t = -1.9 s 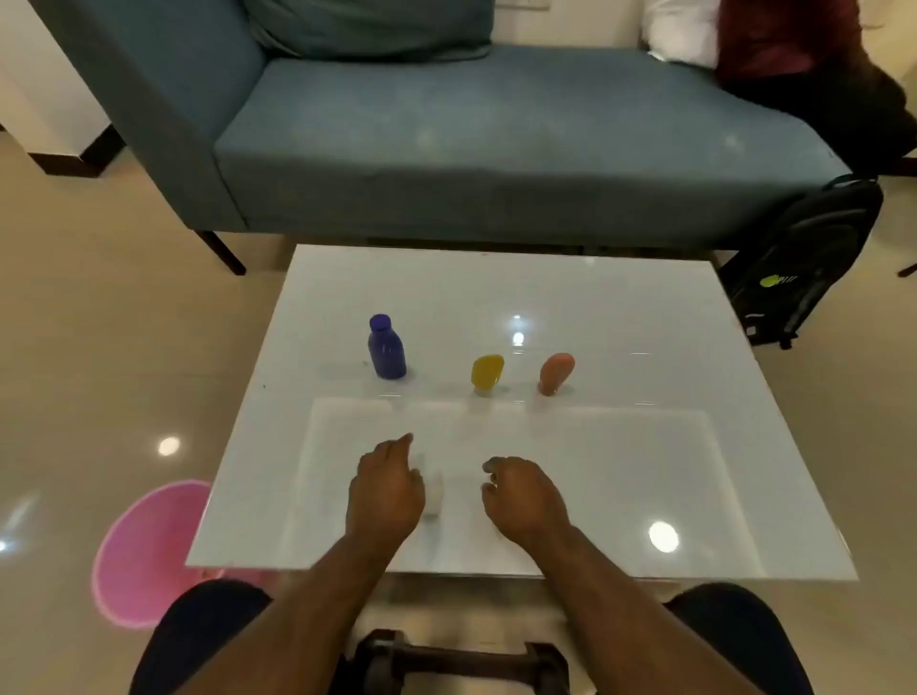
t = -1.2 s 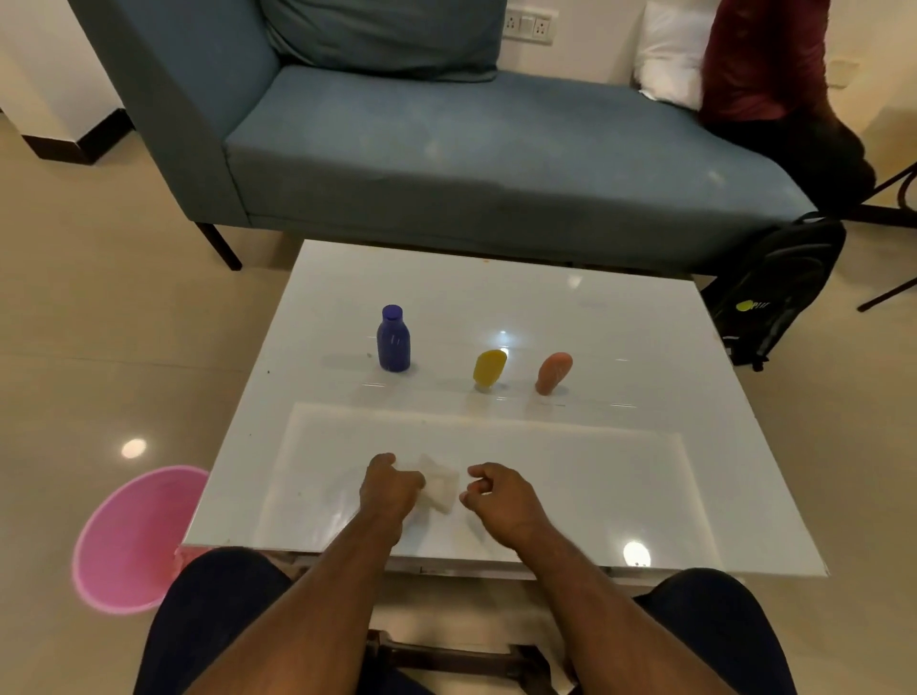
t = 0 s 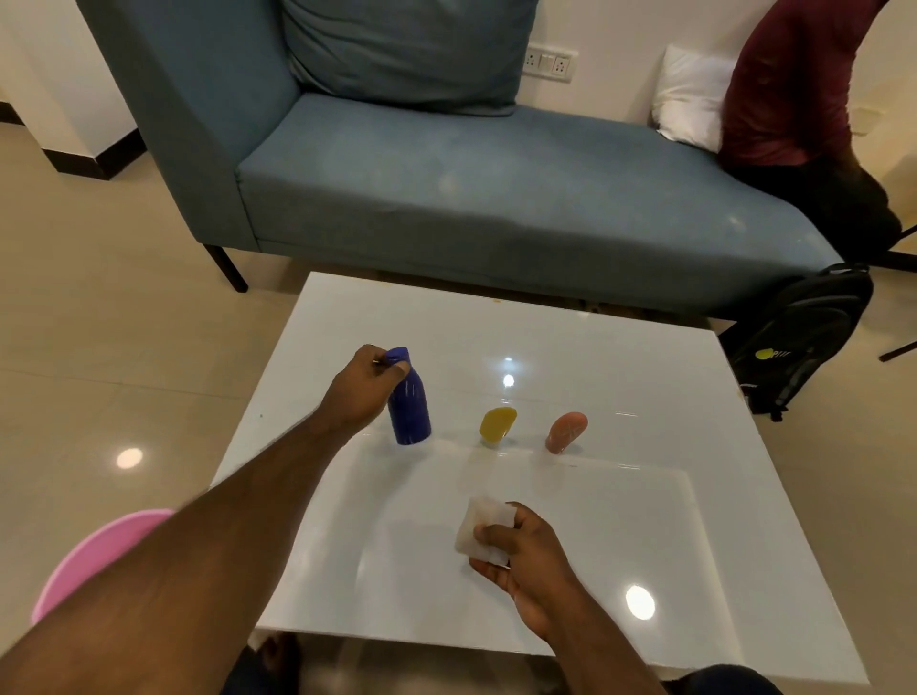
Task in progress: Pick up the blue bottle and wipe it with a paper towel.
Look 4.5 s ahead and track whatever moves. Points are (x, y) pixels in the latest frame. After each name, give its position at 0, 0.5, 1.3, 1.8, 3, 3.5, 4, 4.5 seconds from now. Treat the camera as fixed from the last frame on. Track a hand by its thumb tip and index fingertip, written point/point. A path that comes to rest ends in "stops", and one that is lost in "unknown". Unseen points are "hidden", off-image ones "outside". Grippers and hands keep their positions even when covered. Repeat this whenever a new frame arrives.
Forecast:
blue bottle: (407, 401) (432, 568) (430, 628) (422, 623) (429, 633) (421, 617) (420, 612) (410, 597)
white paper towel: (484, 529) (495, 598) (527, 568) (429, 635) (448, 597) (405, 673) (412, 631) outside
left hand: (404, 373)/(393, 364) (423, 509)/(434, 518) (425, 611)/(455, 595) (397, 585)/(443, 575) (398, 593)/(446, 584) (380, 588)/(434, 571) (356, 575)/(422, 564) (383, 576)/(417, 562)
right hand: (476, 534)/(486, 510) (482, 598)/(495, 564) (533, 567)/(523, 537) (443, 635)/(446, 576) (426, 630)/(438, 615) (399, 680)/(398, 637) (403, 640)/(398, 608) outside/(373, 674)

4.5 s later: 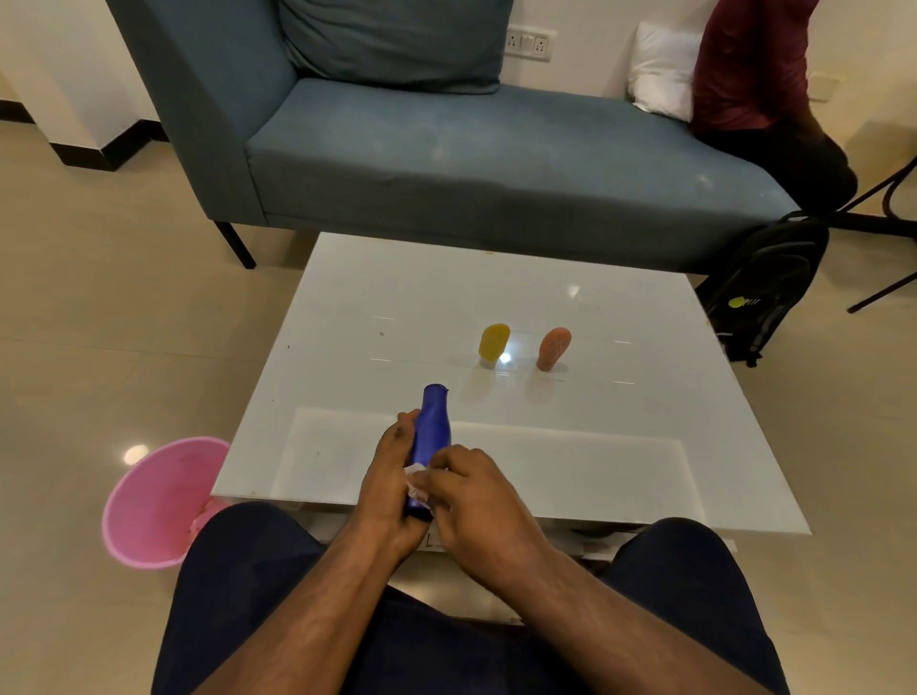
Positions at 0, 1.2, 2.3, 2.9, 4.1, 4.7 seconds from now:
white paper towel: (417, 481) (440, 446) (424, 443) (442, 445) (439, 429) (438, 409)
left hand: (408, 420)/(432, 422) (427, 425)/(443, 426) (405, 418)/(446, 425) (422, 424)/(437, 425) (434, 432)/(462, 440) (431, 428)/(457, 439)
right hand: (416, 487)/(406, 473) (435, 440)/(434, 435) (436, 464)/(418, 443) (448, 443)/(444, 446) (446, 424)/(444, 413) (442, 422)/(441, 393)

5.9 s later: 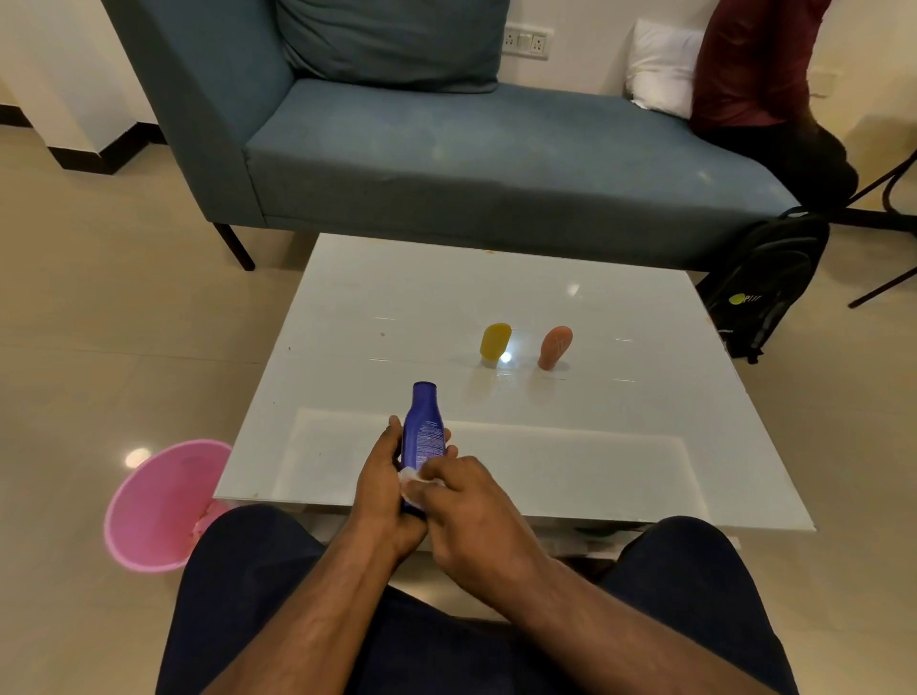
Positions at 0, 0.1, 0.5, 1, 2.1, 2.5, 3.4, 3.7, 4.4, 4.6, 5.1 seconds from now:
blue bottle: (423, 443) (428, 452) (422, 450) (442, 453) (426, 454) (429, 451) (433, 448) (430, 444) (438, 445) (442, 457) (436, 449)
white paper towel: (411, 483) (435, 458) (437, 463) (450, 394) (430, 427) (434, 438) (440, 449) (421, 444) (425, 470) (458, 397) (446, 452)
right hand: (418, 494)/(407, 473) (438, 467)/(436, 441) (444, 475)/(437, 453) (451, 400)/(455, 393) (429, 424)/(427, 428) (432, 428)/(431, 440) (442, 443)/(438, 444) (419, 454)/(415, 447) (431, 477)/(423, 454) (464, 404)/(459, 393) (456, 448)/(446, 433)

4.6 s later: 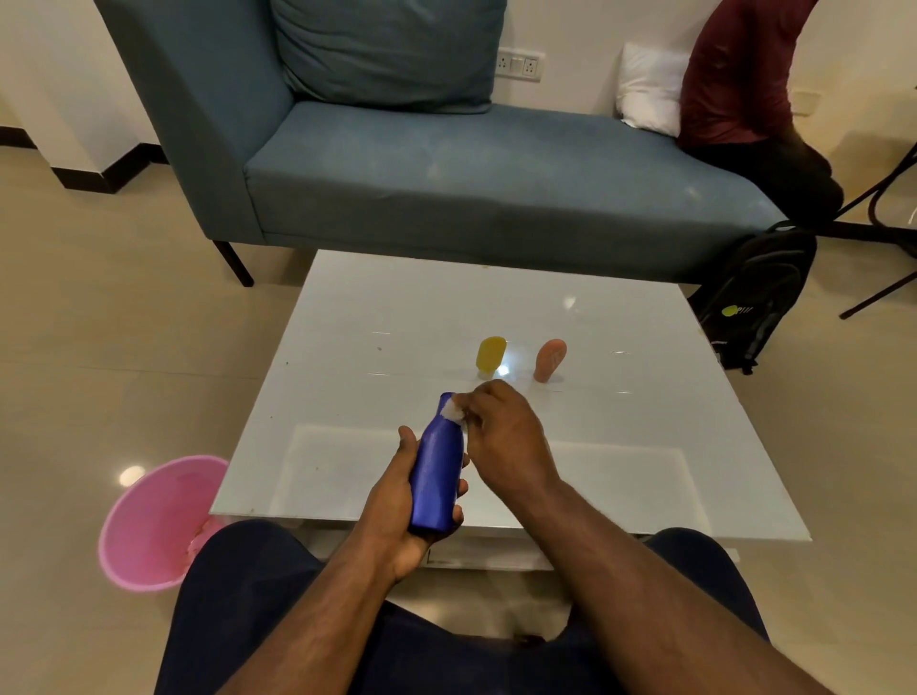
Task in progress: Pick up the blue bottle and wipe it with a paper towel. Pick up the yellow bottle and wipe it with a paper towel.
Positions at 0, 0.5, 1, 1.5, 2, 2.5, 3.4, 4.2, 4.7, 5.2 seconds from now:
blue bottle: (437, 470) (432, 462) (433, 464) (436, 467) (429, 457) (424, 452) (427, 449) (424, 341) (415, 341) (414, 341)
white paper towel: (453, 410) (440, 465) (475, 442) (453, 414) (424, 479) (422, 518) (509, 456) (529, 430) stops
left hand: (413, 433)/(449, 453) (410, 433)/(447, 452) (412, 434)/(447, 450) (409, 433)/(448, 449) (387, 430)/(441, 440) (403, 426)/(440, 443) (438, 442)/(431, 426) (424, 355)/(418, 330) (414, 352)/(412, 330) (411, 354)/(409, 333)
right hand: (459, 417)/(454, 406) (451, 461)/(440, 446) (487, 432)/(476, 416) (455, 421)/(443, 396) (439, 470)/(421, 452) (439, 521)/(417, 510) (512, 453)/(509, 442) (532, 429)/(533, 420) stops

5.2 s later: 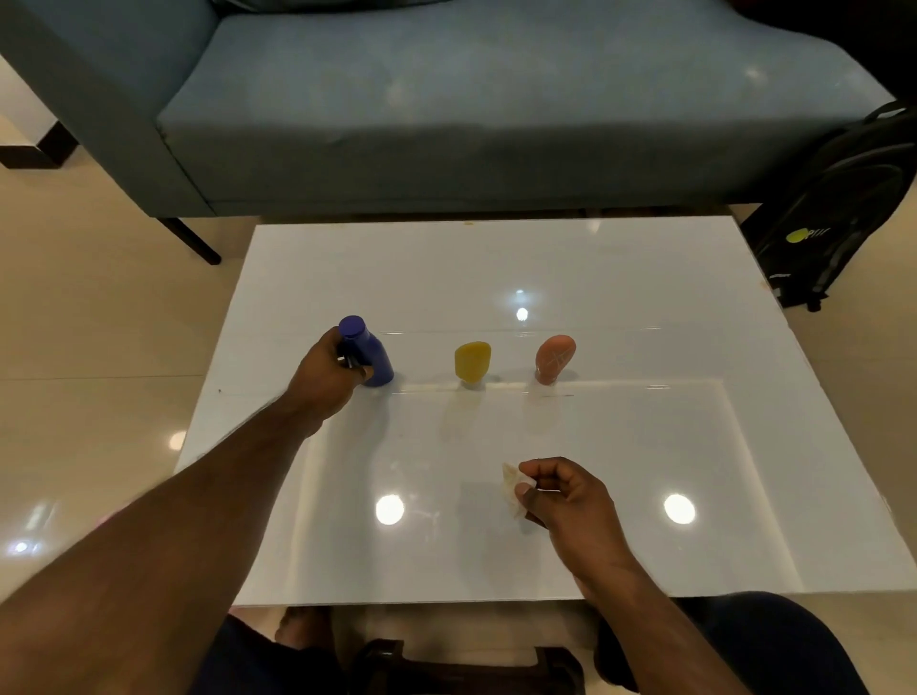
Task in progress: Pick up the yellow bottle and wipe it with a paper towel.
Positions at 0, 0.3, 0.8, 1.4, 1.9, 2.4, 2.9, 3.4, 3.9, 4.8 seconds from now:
yellow bottle with white cap: (471, 363) (471, 363) (471, 363) (481, 364) (415, 542) (404, 606) (410, 616) (400, 623) (400, 611) (405, 599)
white paper towel: (516, 484) (515, 483) (521, 484) (526, 484) (520, 525) (439, 591) (409, 567) (372, 606) (356, 649) (401, 614)
left hand: (362, 375)/(360, 343) (363, 376)/(359, 344) (393, 415)/(390, 400) (476, 363)/(468, 352) (377, 501)/(436, 509) (367, 585)/(418, 571) (331, 576)/(423, 570) (304, 581)/(414, 554) (317, 574)/(414, 545) (341, 564)/(413, 541)
right hand: (520, 487)/(519, 473) (519, 488)/(519, 474) (526, 485)/(526, 464) (530, 481)/(532, 461) (531, 518)/(522, 501) (451, 573)/(436, 543) (421, 581)/(406, 542) (371, 653)/(358, 610) (378, 675)/(367, 632) (420, 624)/(399, 597)

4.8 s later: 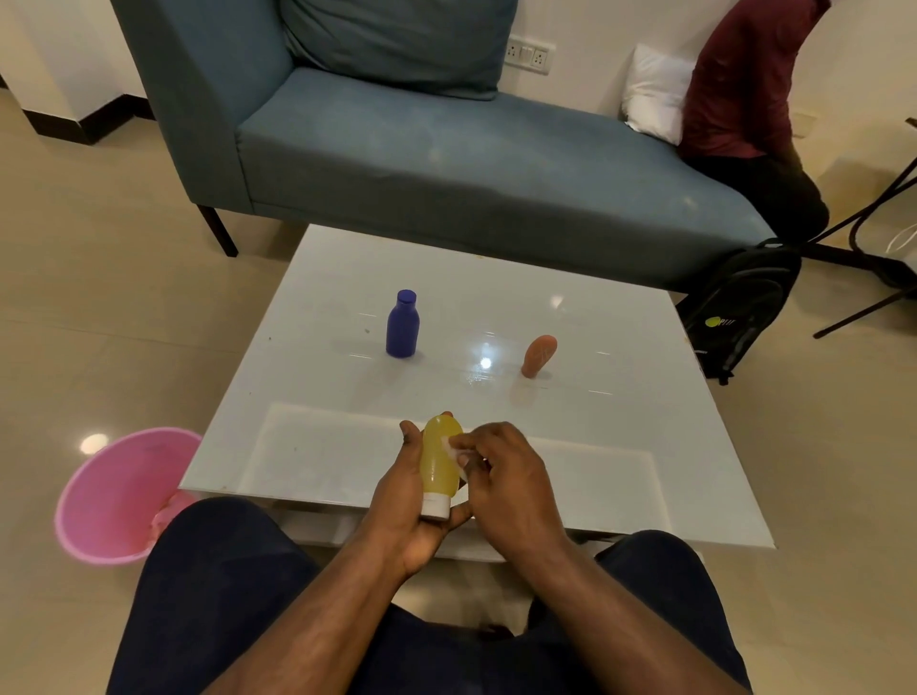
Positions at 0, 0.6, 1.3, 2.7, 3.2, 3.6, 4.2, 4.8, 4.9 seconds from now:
yellow bottle with white cap: (440, 466) (430, 471) (433, 485) (420, 464) (427, 468) (427, 480) (430, 471) (431, 469) (423, 463)
white paper towel: (453, 450) (419, 483) (434, 436) (413, 491) (433, 451) (419, 463) (429, 443) (446, 430) (427, 462)
left hand: (409, 424)/(453, 424) (385, 427)/(444, 422) (388, 429)/(454, 440) (400, 427)/(433, 420) (411, 429)/(444, 438) (430, 437)/(446, 449) (425, 429)/(453, 444) (418, 426)/(442, 442) (410, 425)/(439, 440)
right hand: (465, 455)/(452, 440) (440, 508)/(422, 485) (435, 454)/(425, 418) (432, 520)/(407, 499) (452, 454)/(438, 443) (438, 462)/(423, 451) (448, 446)/(433, 432) (455, 444)/(442, 430) (441, 478)/(425, 459)

